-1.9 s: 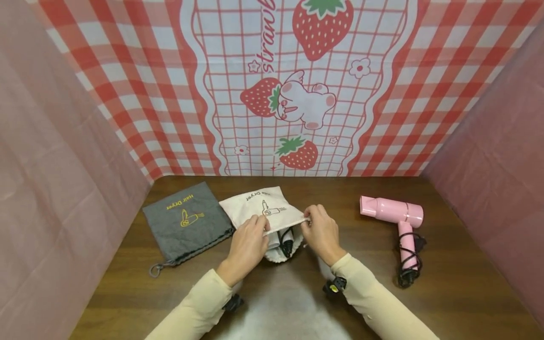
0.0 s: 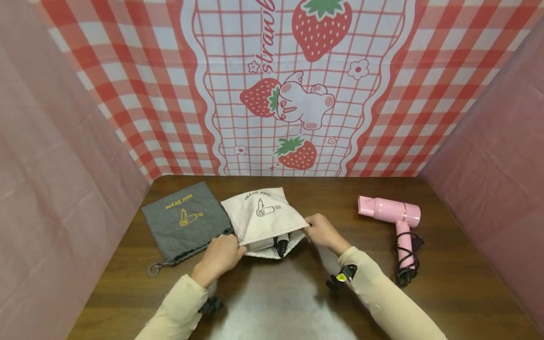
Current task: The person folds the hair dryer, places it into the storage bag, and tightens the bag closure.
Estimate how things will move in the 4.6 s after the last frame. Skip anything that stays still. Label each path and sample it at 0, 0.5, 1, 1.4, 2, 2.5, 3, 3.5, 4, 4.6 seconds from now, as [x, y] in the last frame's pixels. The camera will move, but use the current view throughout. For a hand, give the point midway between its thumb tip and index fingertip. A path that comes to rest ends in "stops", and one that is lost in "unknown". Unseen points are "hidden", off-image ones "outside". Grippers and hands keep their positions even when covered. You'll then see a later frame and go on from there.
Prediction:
cream drawstring hair dryer bag: [266, 218] [272, 207] [278, 206] [278, 208] [278, 189] [279, 191] [284, 203] [283, 209] stops
left hand: [245, 249] [245, 218] [244, 207] [243, 201] [249, 168] [249, 177] [250, 199] [240, 201] [230, 209] [227, 203]
right hand: [309, 230] [308, 207] [320, 209] [322, 202] [317, 166] [320, 173] [330, 198] [337, 208] [359, 207] [373, 194]

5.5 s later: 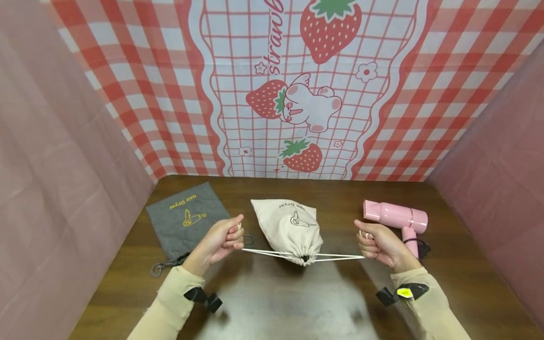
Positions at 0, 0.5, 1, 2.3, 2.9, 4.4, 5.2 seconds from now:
cream drawstring hair dryer bag: [290, 228] [289, 225] [289, 225] [309, 216] [316, 214] stops
left hand: [241, 220] [263, 231] [262, 236] [294, 219] [296, 214] [290, 214] [292, 210]
right hand: [368, 229] [360, 230] [344, 231] [366, 234] [369, 208] [344, 203] [343, 205]

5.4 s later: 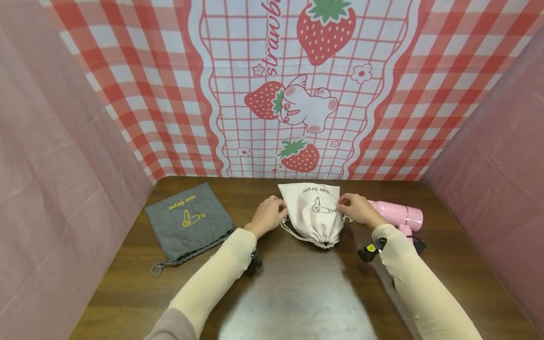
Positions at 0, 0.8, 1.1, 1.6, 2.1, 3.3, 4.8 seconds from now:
pink hair dryer with black cord: [403, 225] [403, 225] [403, 225] [403, 225] [402, 226] [392, 222] [374, 212]
left hand: [292, 209] [307, 200] [314, 198] [330, 198] [345, 201] [353, 204] [346, 199]
right hand: [341, 205] [358, 207] [369, 209] [397, 215] [413, 229] [395, 233] [379, 223]

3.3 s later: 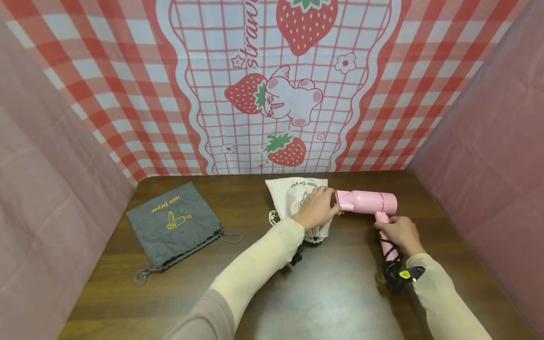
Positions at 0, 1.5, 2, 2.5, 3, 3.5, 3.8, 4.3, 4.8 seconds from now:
pink hair dryer with black cord: [379, 215] [362, 206] [352, 209] [339, 206] [323, 203] [299, 199] [289, 197] [274, 203] [267, 206]
left hand: [341, 198] [334, 193] [323, 198] [314, 195] [297, 194] [274, 193] [264, 193] [250, 202] [243, 207]
right hand: [383, 225] [367, 215] [358, 217] [347, 212] [333, 209] [318, 206] [311, 209] [298, 214] [292, 224]

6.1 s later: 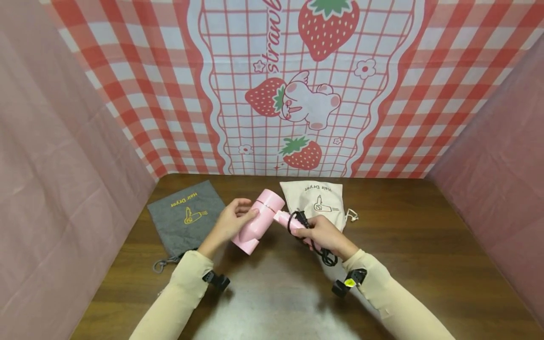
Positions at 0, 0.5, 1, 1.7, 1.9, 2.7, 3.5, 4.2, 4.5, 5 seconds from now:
left hand: [259, 206] [263, 202] [269, 208] [268, 202] [267, 200] [268, 198] [271, 202] stops
right hand: [302, 235] [299, 239] [299, 241] [297, 239] [297, 237] [293, 230] [291, 227] stops

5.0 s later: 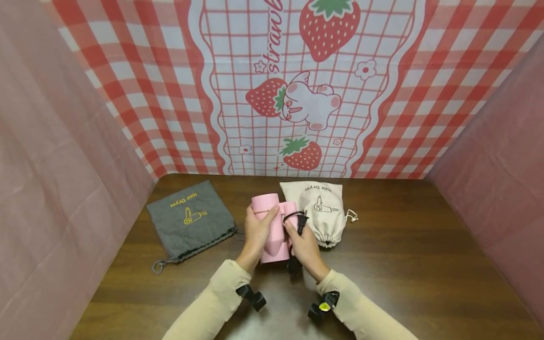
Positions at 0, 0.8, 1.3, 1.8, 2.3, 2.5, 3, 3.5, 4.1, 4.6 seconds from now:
left hand: [271, 203] [270, 202] [269, 205] [268, 208] [262, 207] [257, 207] [242, 213] [228, 223] [220, 238] [218, 238]

